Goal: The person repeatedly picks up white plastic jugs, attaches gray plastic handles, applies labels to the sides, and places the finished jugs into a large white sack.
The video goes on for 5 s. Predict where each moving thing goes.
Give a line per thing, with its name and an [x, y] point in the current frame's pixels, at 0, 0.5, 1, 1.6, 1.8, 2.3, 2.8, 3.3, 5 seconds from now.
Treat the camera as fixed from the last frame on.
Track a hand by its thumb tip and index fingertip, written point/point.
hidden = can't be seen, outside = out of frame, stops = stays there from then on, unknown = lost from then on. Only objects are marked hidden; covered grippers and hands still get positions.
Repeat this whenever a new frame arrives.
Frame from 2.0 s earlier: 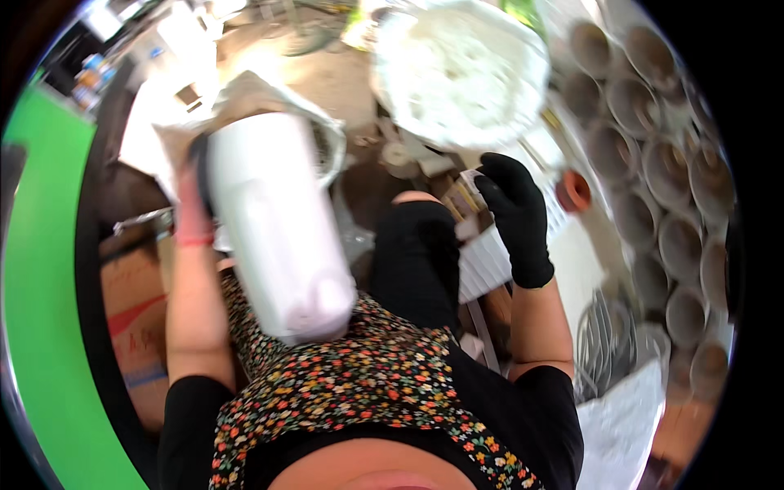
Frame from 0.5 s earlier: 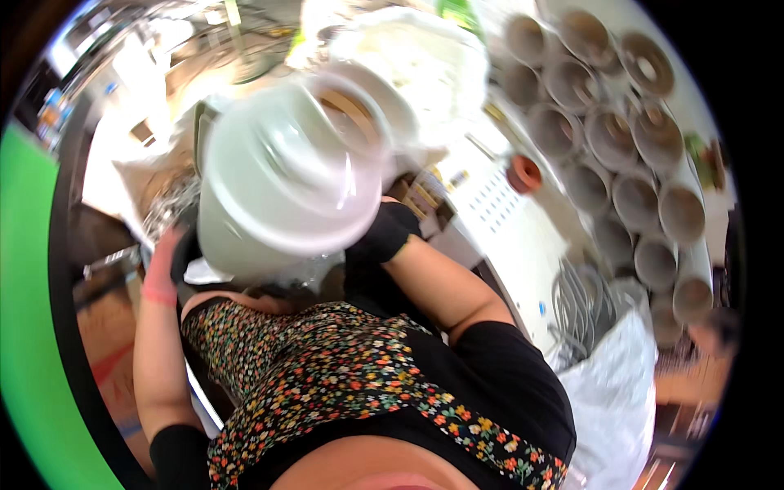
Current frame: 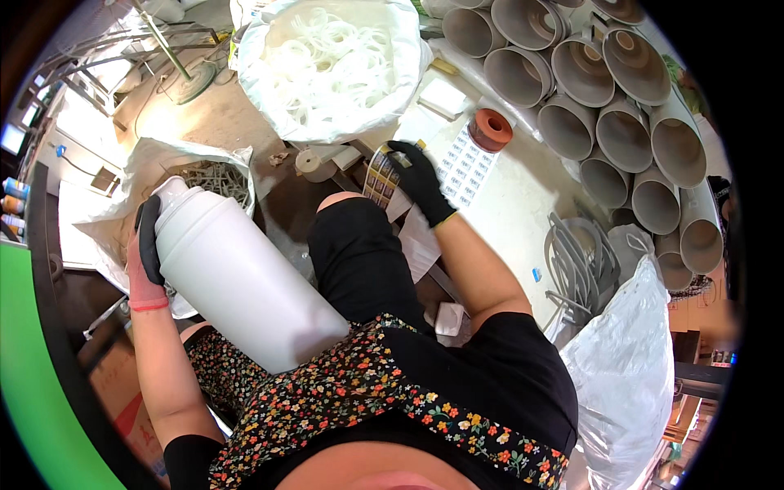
white plastic jug: [243, 279] [254, 270] [244, 274] [217, 296] [219, 295] [231, 293] [193, 287] [209, 267] [235, 315]
gold and blue label: hidden [409, 158] [409, 177] [209, 269] [207, 269] [221, 264] hidden hidden hidden
left hand: [164, 217]/[168, 193] [176, 210]/[179, 187] [169, 189]/[169, 171] [151, 222]/[145, 192] [156, 229]/[146, 196] [201, 275]/[168, 200] [72, 313]/[49, 272] [116, 268]/[104, 234] [204, 333]/[169, 297]
right hand: [386, 166]/[384, 149] [415, 151]/[419, 143] [410, 171]/[409, 166] [229, 251]/[223, 241] [224, 249]/[221, 240] [236, 251]/[238, 240] [252, 226]/[250, 195] [273, 305]/[252, 280] [540, 226]/[543, 216]

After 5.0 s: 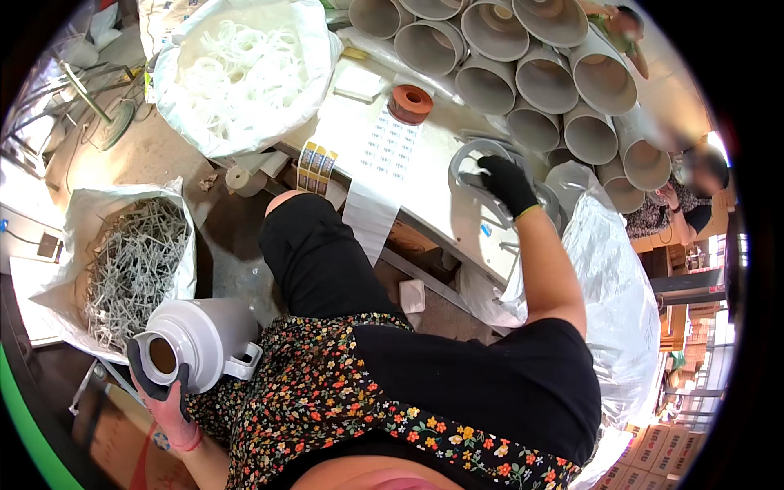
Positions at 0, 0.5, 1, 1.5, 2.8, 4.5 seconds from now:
white plastic jug: [202, 343] [195, 337] [184, 385] [187, 408] [211, 372] [636, 33]
gray plastic handle: [472, 153] [363, 87] [89, 197] [75, 286] [124, 220] hidden
left hand: [178, 370]/[133, 343] [202, 395]/[145, 369] [238, 434]/[184, 433] [239, 457]/[201, 439] [181, 334]/[171, 311] [241, 298]/[254, 289]
right hand: [482, 182]/[483, 172] [402, 167]/[399, 154] [140, 185]/[135, 173] [171, 325]/[155, 305] [264, 406]/[217, 376] [602, 35]/[597, 36]

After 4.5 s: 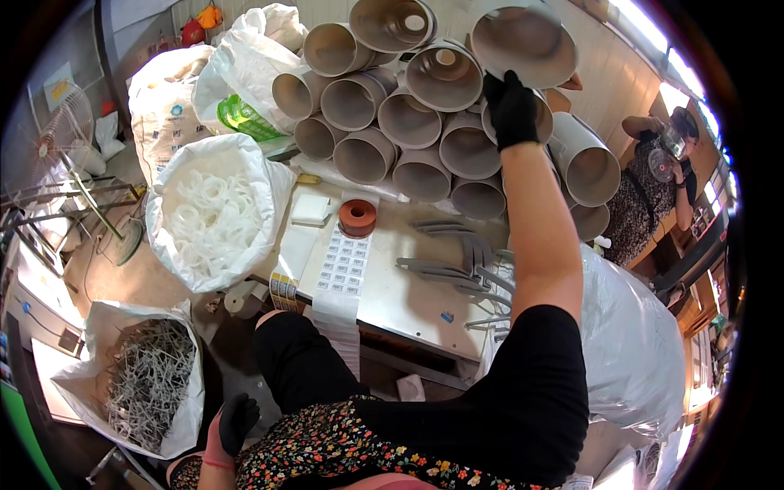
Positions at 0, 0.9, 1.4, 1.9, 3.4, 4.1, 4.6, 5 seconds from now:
white plastic jug: [524, 47] [504, 48] stops
left hand: [232, 403]/[243, 397] [216, 371]/[207, 344] [282, 434]/[284, 396] [227, 399]/[220, 385] [261, 434]/[256, 427] [257, 435]/[253, 428] [218, 426]/[214, 419] outside
right hand: [496, 74]/[495, 78] [436, 95]/[435, 96] [261, 361]/[258, 360] [267, 351]/[270, 345] [280, 369]/[284, 362] [280, 362]/[281, 353] [260, 368]/[257, 357] [255, 426]/[249, 424]

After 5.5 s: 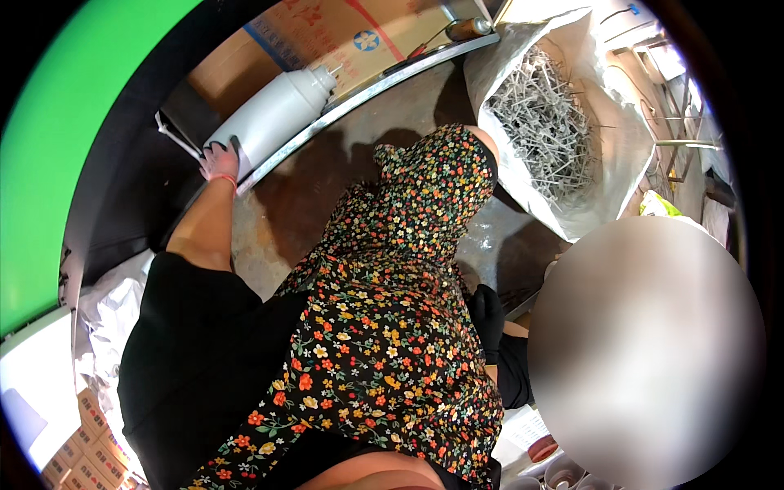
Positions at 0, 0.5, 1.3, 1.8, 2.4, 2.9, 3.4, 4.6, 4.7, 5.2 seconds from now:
white plastic jug: [270, 119] [349, 86] [574, 390] [538, 398] [678, 217] [574, 334] [543, 377] [578, 391] [574, 386] [562, 391]
white plastic ring: hidden hidden hidden hidden hidden hidden hidden [582, 348] [538, 346] hidden
left hand: [237, 139]/[215, 141] [297, 85]/[298, 76] [512, 199]/[518, 205] [507, 233]/[506, 247] [544, 139]/[576, 115] [493, 276]/[560, 250] [482, 298]/[536, 266] [515, 332]/[567, 309] [509, 350]/[562, 329] [467, 364]/[519, 365]
right hand: [478, 297]/[480, 289] [483, 300]/[486, 291] [541, 391]/[549, 387] [548, 392]/[538, 388] [654, 189]/[655, 204] [526, 278]/[535, 281] [590, 356]/[601, 348] [562, 363]/[584, 355] [521, 368]/[541, 359] [473, 377]/[474, 372]

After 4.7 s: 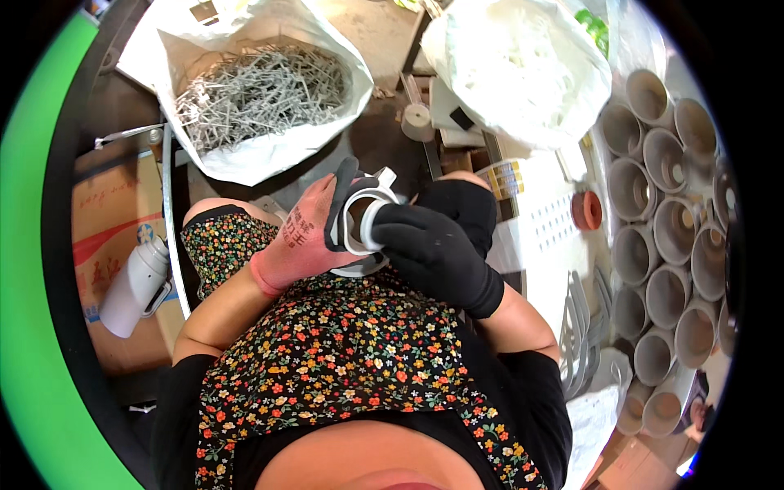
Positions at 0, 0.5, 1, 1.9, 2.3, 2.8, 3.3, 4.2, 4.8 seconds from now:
white plastic jug: [364, 227] [357, 223] [373, 224] [274, 154] [301, 158] [301, 167] [310, 165] [423, 129] [357, 181]
small white sticker: hidden hidden hidden hidden hidden [521, 242] [518, 201] hidden hidden
left hand: [376, 251]/[376, 184] [383, 295]/[411, 241] [367, 260]/[396, 206] [212, 55]/[236, 56] [253, 41]/[269, 44] [248, 57]/[267, 60] [250, 64]/[267, 54] [286, 72]/[299, 61] [319, 71]/[343, 49]
right hand: [396, 248]/[386, 226] [409, 290]/[406, 286] [403, 298]/[401, 292] [563, 215]/[575, 206] [571, 211]/[581, 204] [516, 240]/[533, 233] [524, 210]/[530, 199] [448, 141]/[434, 119] [505, 170]/[523, 161]

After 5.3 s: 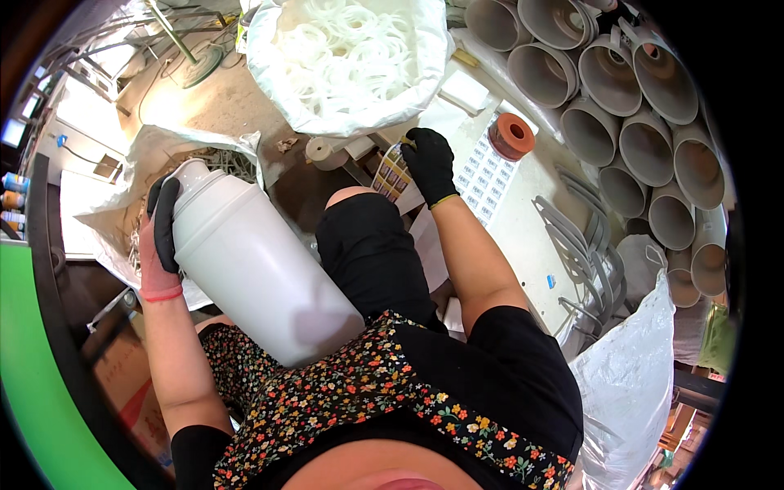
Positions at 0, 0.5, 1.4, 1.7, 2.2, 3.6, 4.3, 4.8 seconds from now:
white plastic jug: [263, 267] [244, 284] [223, 303] [230, 299] [242, 299] [252, 280] [234, 344] [235, 371]
gray plastic handle: hidden hidden hidden hidden hidden [588, 185] [219, 128] [117, 270]
gold and blue label: [403, 143] [300, 231] [230, 262] [234, 263] [243, 270] hidden hidden hidden
left hand: [175, 197]/[183, 174] [168, 194]/[169, 170] [192, 260]/[167, 204] [216, 275]/[177, 202] [212, 291]/[167, 202] [187, 303]/[153, 254] [261, 393]/[207, 380] [273, 423]/[226, 411]
right hand: [405, 145]/[409, 138] [316, 222]/[312, 212] [248, 260]/[251, 252] [253, 264]/[257, 253] [254, 248]/[259, 196] [587, 169]/[587, 171] [278, 175]/[256, 187] [211, 295]/[203, 249]

